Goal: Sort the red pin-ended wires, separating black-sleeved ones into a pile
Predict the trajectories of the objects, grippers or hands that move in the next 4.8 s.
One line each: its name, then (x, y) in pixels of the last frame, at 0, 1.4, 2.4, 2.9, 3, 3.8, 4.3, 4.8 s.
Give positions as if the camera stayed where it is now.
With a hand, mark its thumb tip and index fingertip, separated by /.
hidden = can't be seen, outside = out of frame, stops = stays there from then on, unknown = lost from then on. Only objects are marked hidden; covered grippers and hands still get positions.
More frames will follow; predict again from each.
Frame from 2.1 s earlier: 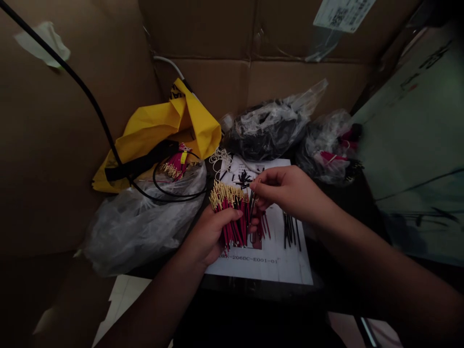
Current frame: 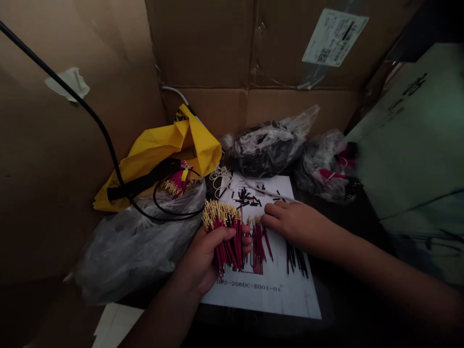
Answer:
small bunch of red wires: hidden hidden (249, 241) (251, 237) (251, 238) (268, 231) (266, 240) hidden
right hand: (274, 224)/(268, 224) (240, 228)/(247, 230) (242, 226)/(251, 230) (245, 221)/(253, 228) (245, 220)/(254, 227) (258, 216)/(267, 222) (262, 223)/(270, 234) (252, 224)/(256, 234)

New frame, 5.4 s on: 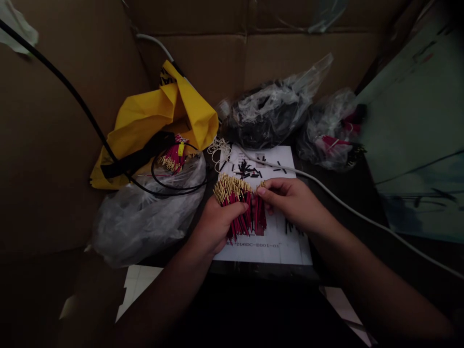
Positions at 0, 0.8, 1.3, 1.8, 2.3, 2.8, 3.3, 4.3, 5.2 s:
few red and black wires: (260, 205) (265, 207) (289, 200) (301, 204) (260, 211) hidden hidden hidden hidden
left hand: (250, 204)/(251, 192) (245, 204)/(247, 194) (244, 204)/(247, 197) (243, 204)/(246, 196) (242, 203)/(246, 196) (242, 204)/(245, 197) (243, 204)/(247, 197) (241, 203)/(245, 195) (238, 202)/(243, 198)
right hand: (257, 190)/(262, 200) (262, 194)/(267, 201) (281, 187)/(283, 195) (293, 193)/(291, 194) (253, 197)/(261, 199) (281, 194)/(281, 187) (265, 192)/(268, 192) (286, 196)/(283, 195) (264, 231)/(261, 219)

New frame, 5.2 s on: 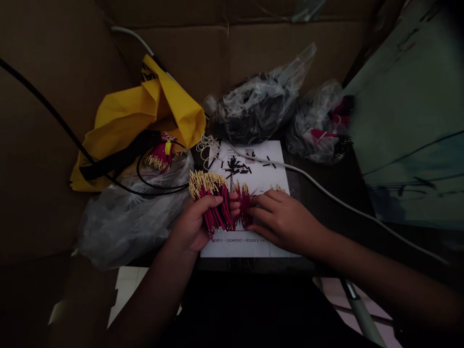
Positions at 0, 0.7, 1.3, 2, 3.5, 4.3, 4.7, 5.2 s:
bundle of red pin-ended wires: (212, 198) (201, 206) (216, 207) (220, 206) (225, 210) (216, 209) (211, 209) (204, 209)
few red and black wires: hidden hidden hidden (236, 209) (244, 213) (288, 208) (283, 210) (249, 208)
left hand: (224, 200)/(230, 195) (213, 207)/(217, 201) (231, 211)/(236, 199) (235, 208)/(238, 201) (241, 212)/(242, 198) (232, 210)/(235, 204) (226, 210)/(230, 204) (220, 209)/(223, 204)
right hand: (251, 227)/(249, 215) (260, 219)/(251, 207) (232, 199)/(233, 204) (236, 191)/(241, 200) (239, 205)/(242, 212) (283, 201)/(285, 205) (278, 203)/(283, 206) (244, 199)/(249, 200)

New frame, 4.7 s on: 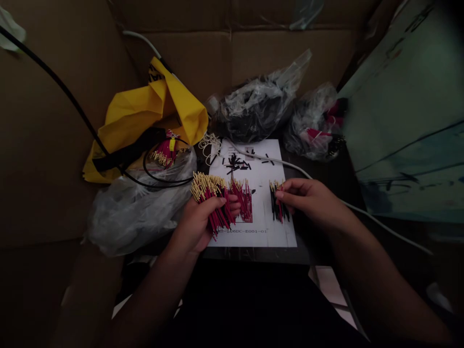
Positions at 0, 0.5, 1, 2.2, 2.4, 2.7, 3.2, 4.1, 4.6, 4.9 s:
bundle of red pin-ended wires: (213, 200) (207, 200) (206, 200) (216, 204) (218, 202) (220, 199) (224, 198) (220, 201) (216, 203) (221, 204)
few red and black wires: (280, 201) (248, 199) hidden hidden hidden hidden hidden hidden hidden hidden
few red and black wires: hidden hidden hidden (230, 207) (234, 208) (237, 201) (241, 200) (275, 196) (242, 200) hidden
left hand: (227, 200)/(231, 196) (222, 200)/(224, 195) (220, 200)/(225, 197) (230, 208)/(232, 194) (232, 207)/(235, 193) (235, 199)/(238, 190) (240, 198)/(238, 188) (238, 199)/(238, 198) (233, 204)/(235, 200) (239, 205)/(240, 196)
right hand: (275, 195)/(280, 198) (244, 190)/(249, 193) (264, 189)/(265, 187) (224, 205)/(227, 206) (229, 200)/(234, 201) (236, 190)/(238, 193) (238, 191)/(241, 195) (273, 186)/(276, 190) (243, 190)/(241, 188) (238, 197)/(238, 201)

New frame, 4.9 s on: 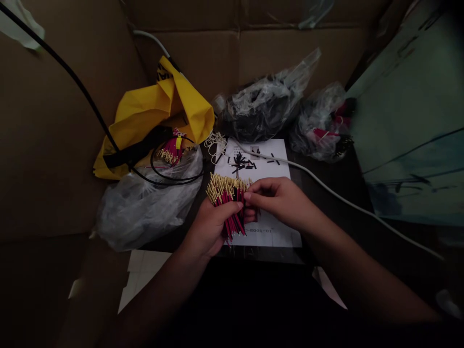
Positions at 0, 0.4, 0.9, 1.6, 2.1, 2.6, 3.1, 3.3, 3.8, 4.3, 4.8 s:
bundle of red pin-ended wires: (228, 202) (232, 203) (233, 203) (236, 202) (237, 201) (235, 202) (235, 201) (229, 199) (230, 202) (235, 203) (225, 197)
black-sleeved pin wire: (245, 201) (252, 198) (282, 200) hidden hidden hidden hidden hidden hidden hidden hidden
black-sleeved pin wire: hidden hidden hidden (249, 203) (253, 200) (290, 201) hidden hidden hidden hidden hidden
few red pin-ended wires: hidden hidden hidden hidden hidden hidden hidden (246, 199) (249, 200) (249, 202) (264, 175)
left hand: (246, 203)/(247, 195) (250, 204)/(249, 197) (250, 205)/(252, 202) (254, 206)/(253, 191) (255, 205)/(254, 195) (252, 202)/(253, 197) (249, 201)/(253, 197) (246, 198)/(248, 191) (246, 200)/(249, 192) (249, 202)/(247, 186) (246, 193)/(243, 187)
right hand: (245, 195)/(245, 199) (252, 187)/(256, 192) (279, 188)/(284, 192) (248, 199)/(251, 201) (251, 190)/(253, 193) (290, 192)/(292, 195) (265, 206)/(273, 218) (247, 217)/(253, 227) (250, 206)/(253, 197) (249, 198)/(248, 198) (263, 171)/(265, 176)

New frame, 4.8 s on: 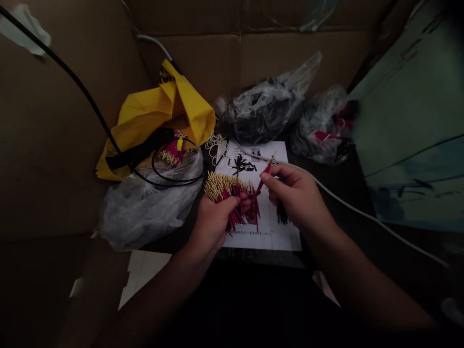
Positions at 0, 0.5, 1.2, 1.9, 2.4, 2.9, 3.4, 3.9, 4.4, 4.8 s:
bundle of red pin-ended wires: (225, 199) (229, 202) (225, 201) (243, 188) (239, 186) (239, 185) (238, 187) stops
few red pin-ended wires: (264, 178) (256, 208) hidden hidden hidden hidden hidden hidden hidden hidden
red pin-ended wire: hidden hidden hidden (258, 189) (255, 186) (272, 172) hidden hidden hidden hidden
pair of red pin-ended wires: hidden hidden hidden hidden hidden hidden hidden (253, 190) (255, 190) (262, 180)
left hand: (245, 196)/(242, 189) (246, 200)/(246, 197) (244, 200)/(240, 195) (256, 198)/(257, 189) (253, 197)/(254, 192) (252, 197)/(253, 192) (251, 198)/(253, 196) (252, 201)/(255, 198) (254, 200)/(255, 193) (255, 201)/(257, 194)
right hand: (263, 175)/(265, 179) (254, 200)/(254, 200) (258, 183)/(262, 192) (260, 183)/(261, 188) (253, 182)/(257, 186) (279, 153)/(281, 161) (262, 171)/(258, 177) (253, 182)/(258, 184) (256, 183)/(259, 188) (266, 172)/(270, 176)

